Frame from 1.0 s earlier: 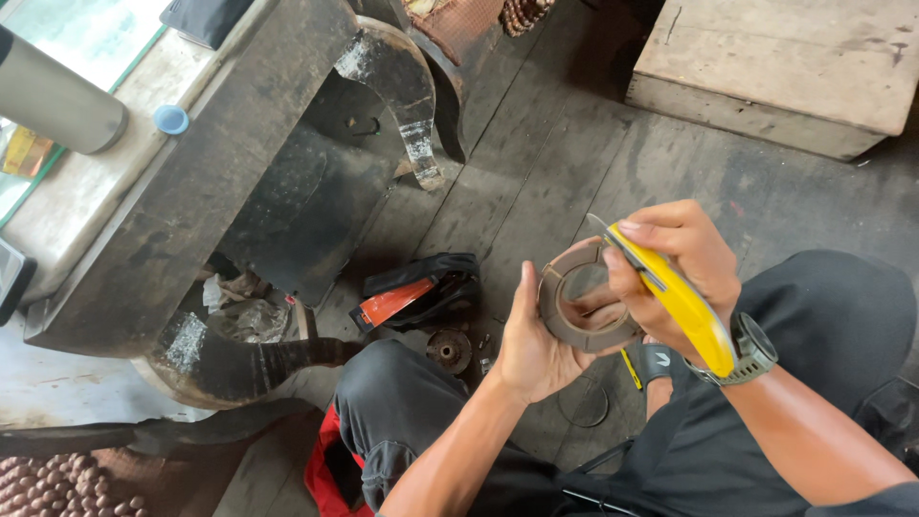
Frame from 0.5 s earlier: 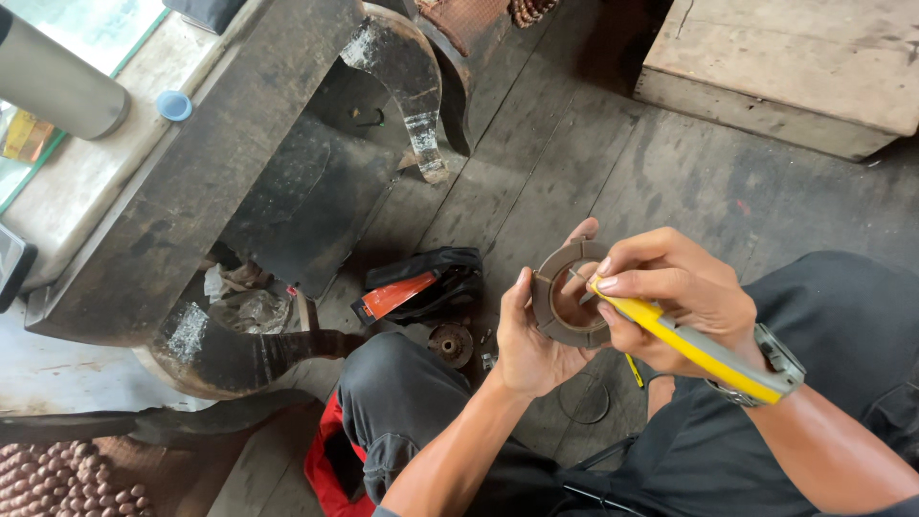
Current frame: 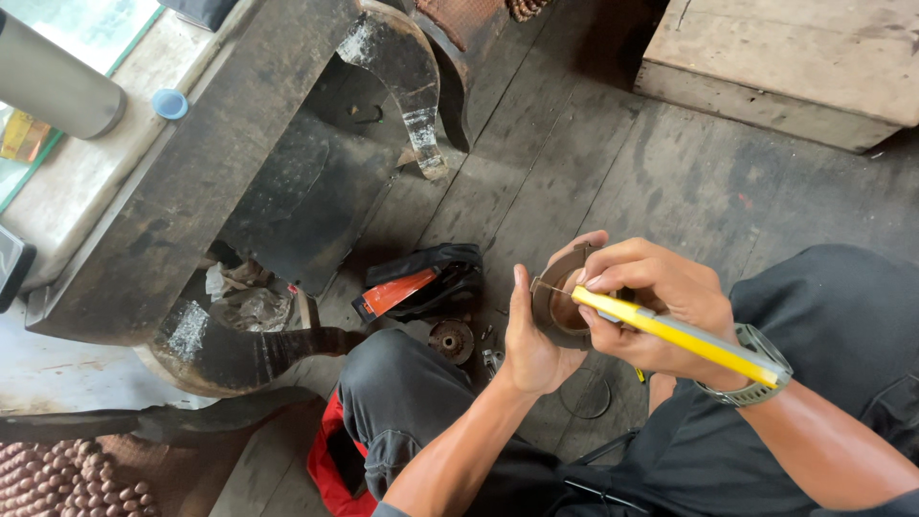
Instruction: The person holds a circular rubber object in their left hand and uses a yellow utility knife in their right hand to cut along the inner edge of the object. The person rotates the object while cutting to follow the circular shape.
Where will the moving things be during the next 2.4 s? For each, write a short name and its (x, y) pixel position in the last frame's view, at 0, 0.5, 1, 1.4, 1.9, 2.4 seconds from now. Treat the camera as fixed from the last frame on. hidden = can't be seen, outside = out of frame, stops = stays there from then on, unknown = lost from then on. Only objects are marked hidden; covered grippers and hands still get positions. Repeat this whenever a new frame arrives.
yellow utility knife: (672, 333) (662, 346) stops

